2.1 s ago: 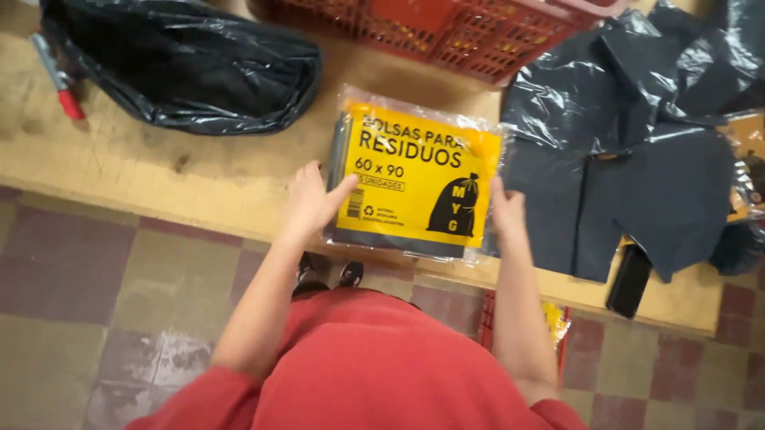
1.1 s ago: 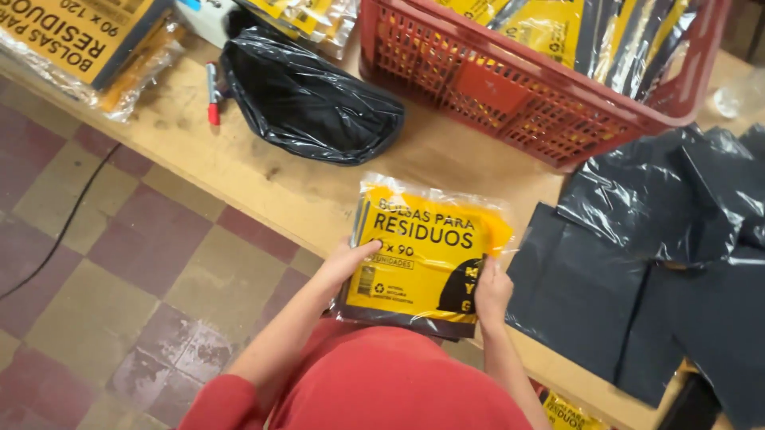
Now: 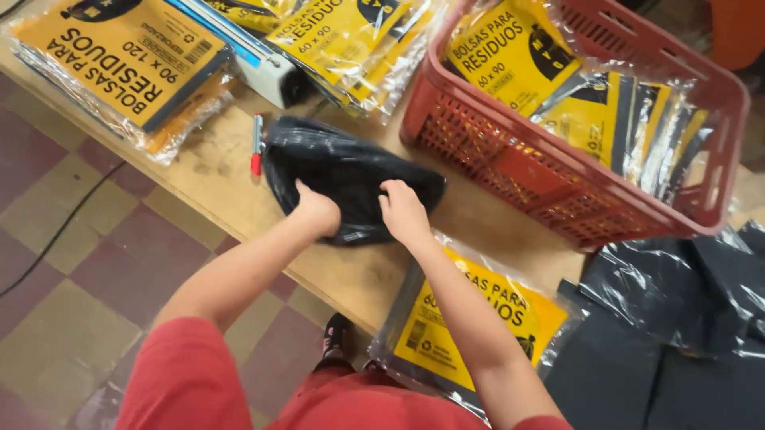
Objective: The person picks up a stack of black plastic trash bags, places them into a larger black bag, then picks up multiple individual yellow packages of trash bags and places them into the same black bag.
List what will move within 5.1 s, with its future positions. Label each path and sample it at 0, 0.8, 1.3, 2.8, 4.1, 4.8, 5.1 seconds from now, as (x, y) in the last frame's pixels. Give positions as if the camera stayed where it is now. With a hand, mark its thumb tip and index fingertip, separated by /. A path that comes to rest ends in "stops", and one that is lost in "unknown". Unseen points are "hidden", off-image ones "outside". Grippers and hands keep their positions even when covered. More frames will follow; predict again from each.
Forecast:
stack of yellow trash bag packages: (469, 327) (469, 327) (470, 323) (361, 174) (370, 234) (403, 248) (405, 237)
large black plastic bag: (349, 182) (368, 200) (328, 189) (328, 189) (319, 260) (362, 209) (364, 201)
left hand: (339, 225)/(324, 208) (323, 209)/(313, 196) (429, 291)/(405, 286) (337, 163)/(317, 179) (320, 153)/(324, 151) (405, 183)/(403, 173) (363, 222)/(365, 205)
right hand: (384, 198)/(384, 189) (431, 213)/(442, 207) (511, 341)/(511, 342) (385, 181)/(398, 178) (388, 255)/(398, 239) (400, 235)/(406, 240) (394, 233)/(403, 240)

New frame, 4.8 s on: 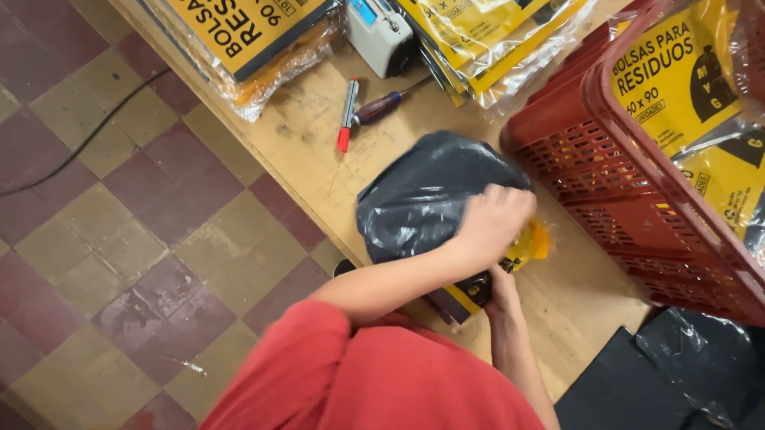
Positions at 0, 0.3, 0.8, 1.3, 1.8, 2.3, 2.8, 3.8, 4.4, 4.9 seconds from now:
stack of yellow trash bag packages: (478, 265) (485, 255) (489, 263) (495, 277) (486, 271) (489, 251) (471, 229) (455, 238) (438, 236) (441, 232)
large black plastic bag: (433, 203) (436, 194) (429, 208) (459, 209) (451, 205) (426, 192) (392, 182) (372, 202) (393, 192) (390, 191)
left hand: (517, 212)/(518, 201) (454, 238)/(460, 219) (500, 168)/(497, 167) (489, 233)/(483, 219) (379, 258)/(375, 257) (416, 305)/(414, 302) (439, 317)/(437, 313) (443, 338)/(443, 331) (433, 314)/(419, 321) (449, 317)/(430, 315)
right hand: (479, 251)/(481, 255) (476, 250)/(479, 255) (476, 257)/(483, 253) (488, 267)/(488, 258) (482, 248)/(483, 251) (480, 226)/(476, 230) (471, 228)/(466, 225) (452, 287)/(464, 254) (520, 176)/(531, 191) (530, 140)/(540, 147)

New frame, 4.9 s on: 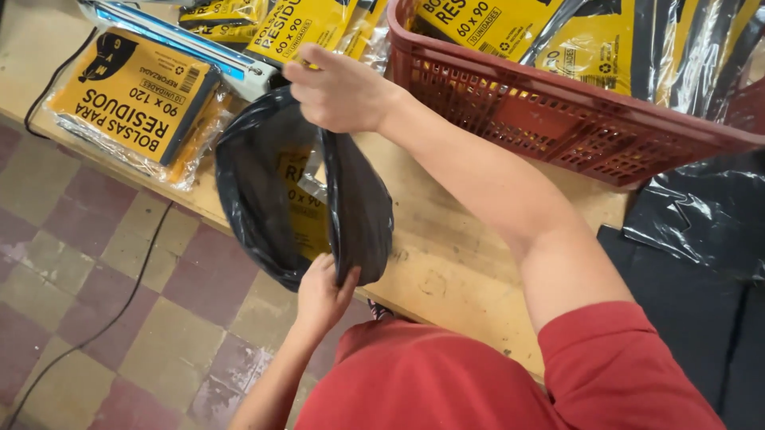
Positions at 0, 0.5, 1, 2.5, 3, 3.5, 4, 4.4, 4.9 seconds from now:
stack of yellow trash bag packages: (304, 197) (312, 192) (334, 189) (309, 186) (318, 215) (318, 215) (315, 200) (325, 201) (341, 194)
large black plastic bag: (305, 191) (316, 188) (334, 178) (335, 159) (310, 179) (323, 195) (312, 189) stops
left hand: (356, 267)/(345, 273) (357, 261)/(357, 269) (388, 157)/(374, 134) (369, 152)/(369, 158) (300, 172)/(282, 151) (259, 158)/(263, 161) (246, 139)/(246, 147) (244, 145)/(246, 151) (246, 146)/(250, 151)
right hand: (299, 93)/(320, 95) (326, 87)/(339, 101) (353, 100)/(382, 82) (334, 73)/(359, 77) (283, 150)/(292, 147) (287, 182)/(275, 182) (261, 149)/(248, 145) (273, 151)/(260, 143) (298, 167)/(289, 154)

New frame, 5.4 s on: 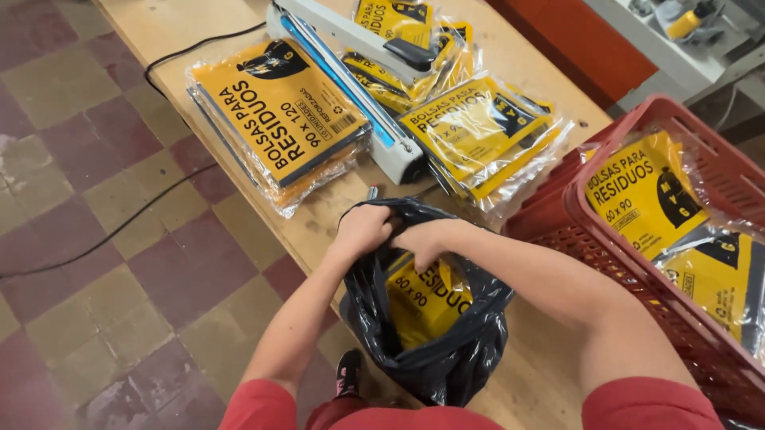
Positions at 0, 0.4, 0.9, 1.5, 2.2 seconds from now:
stack of yellow trash bag packages: (428, 296) (420, 291) (410, 288) (424, 277) (440, 285)
large black plastic bag: (426, 301) (424, 294) (422, 286) (434, 300) (438, 294)
left hand: (393, 222)/(388, 225) (413, 222)/(404, 226) (405, 223)/(394, 224) (355, 286)/(354, 277) (496, 340)/(491, 330)
right hand: (423, 275)/(400, 257) (403, 252)/(404, 251) (375, 278)/(385, 244) (505, 335)/(505, 322) (481, 368)/(495, 358)

